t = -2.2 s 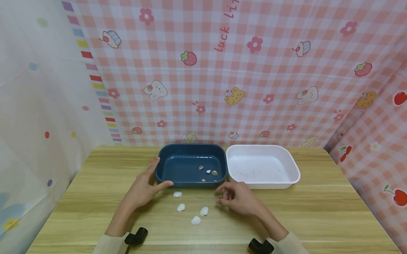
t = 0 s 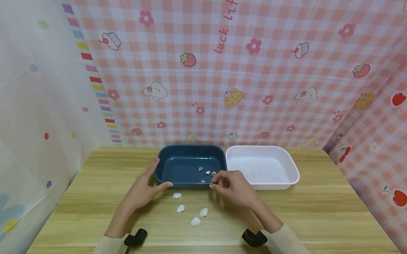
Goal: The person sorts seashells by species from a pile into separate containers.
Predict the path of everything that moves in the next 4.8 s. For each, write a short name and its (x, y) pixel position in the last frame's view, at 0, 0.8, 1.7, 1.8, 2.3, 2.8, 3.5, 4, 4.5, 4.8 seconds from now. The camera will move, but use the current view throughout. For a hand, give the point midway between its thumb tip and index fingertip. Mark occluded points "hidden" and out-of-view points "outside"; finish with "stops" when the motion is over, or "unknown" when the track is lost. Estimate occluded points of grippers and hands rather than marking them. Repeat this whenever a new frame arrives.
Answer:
small spiral snail shell: (211, 185) (202, 170) stops
white clam shell: (203, 212) (203, 212) (203, 212) (203, 212) (203, 212) (203, 212) (204, 212) (204, 213) (211, 206) (217, 199)
right hand: (210, 183) (202, 169) (201, 164) (202, 165) (202, 178) (203, 194) (204, 210) (204, 211) (210, 206) (215, 198)

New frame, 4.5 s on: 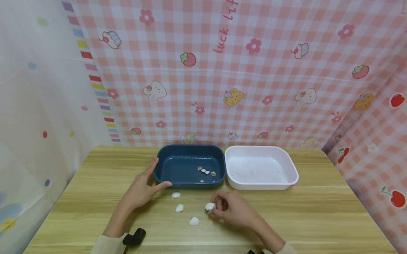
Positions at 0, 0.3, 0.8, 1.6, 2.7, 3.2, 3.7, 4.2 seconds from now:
white clam shell: (210, 206) (216, 199) (225, 185) (242, 166) (235, 174) stops
right hand: (209, 206) (214, 197) (224, 184) (240, 166) (243, 161) (230, 173) (215, 186) (201, 204)

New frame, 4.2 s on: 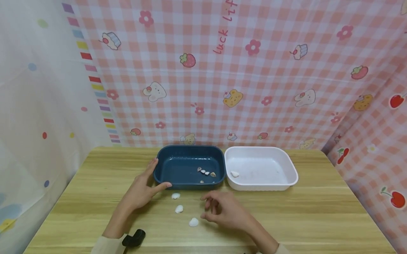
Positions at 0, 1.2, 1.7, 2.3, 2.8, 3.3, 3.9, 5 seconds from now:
white clam shell: (194, 222) (195, 223) (198, 216) (211, 200) (224, 184) (237, 172) (245, 167) (245, 174)
right hand: (200, 205) (195, 219) (199, 215) (211, 198) (223, 182) (235, 172) (242, 166) (235, 170)

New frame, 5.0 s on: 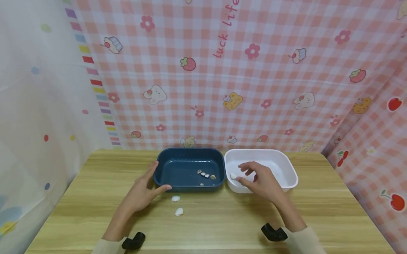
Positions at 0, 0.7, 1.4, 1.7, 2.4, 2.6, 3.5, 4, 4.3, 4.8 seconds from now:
white clam shell: (179, 212) (179, 212) (179, 212) (179, 212) (179, 212) (179, 212) (185, 211) (195, 208) (204, 202) (222, 186)
right hand: (235, 172) (214, 183) (194, 197) (188, 202) (179, 208) (179, 209) (185, 209) (195, 206) (203, 199) (219, 185)

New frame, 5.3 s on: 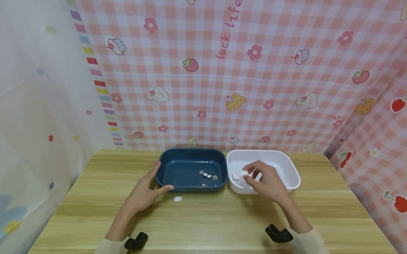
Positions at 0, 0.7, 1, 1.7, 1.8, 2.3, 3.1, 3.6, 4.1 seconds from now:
white clam shell: (245, 174) (257, 170) (256, 179) stops
right hand: (241, 172) (254, 168) (254, 169) (243, 170) (240, 170) (218, 178) (189, 196) (179, 203) (177, 202)

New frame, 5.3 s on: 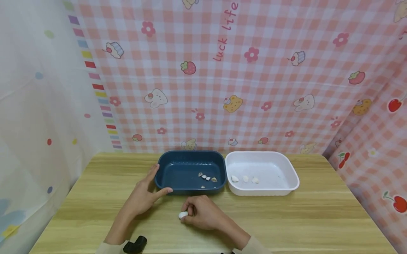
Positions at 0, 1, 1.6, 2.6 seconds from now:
white clam shell: (183, 214) (206, 202) (227, 184) (246, 178)
right hand: (182, 213) (205, 201) (224, 183) (242, 176)

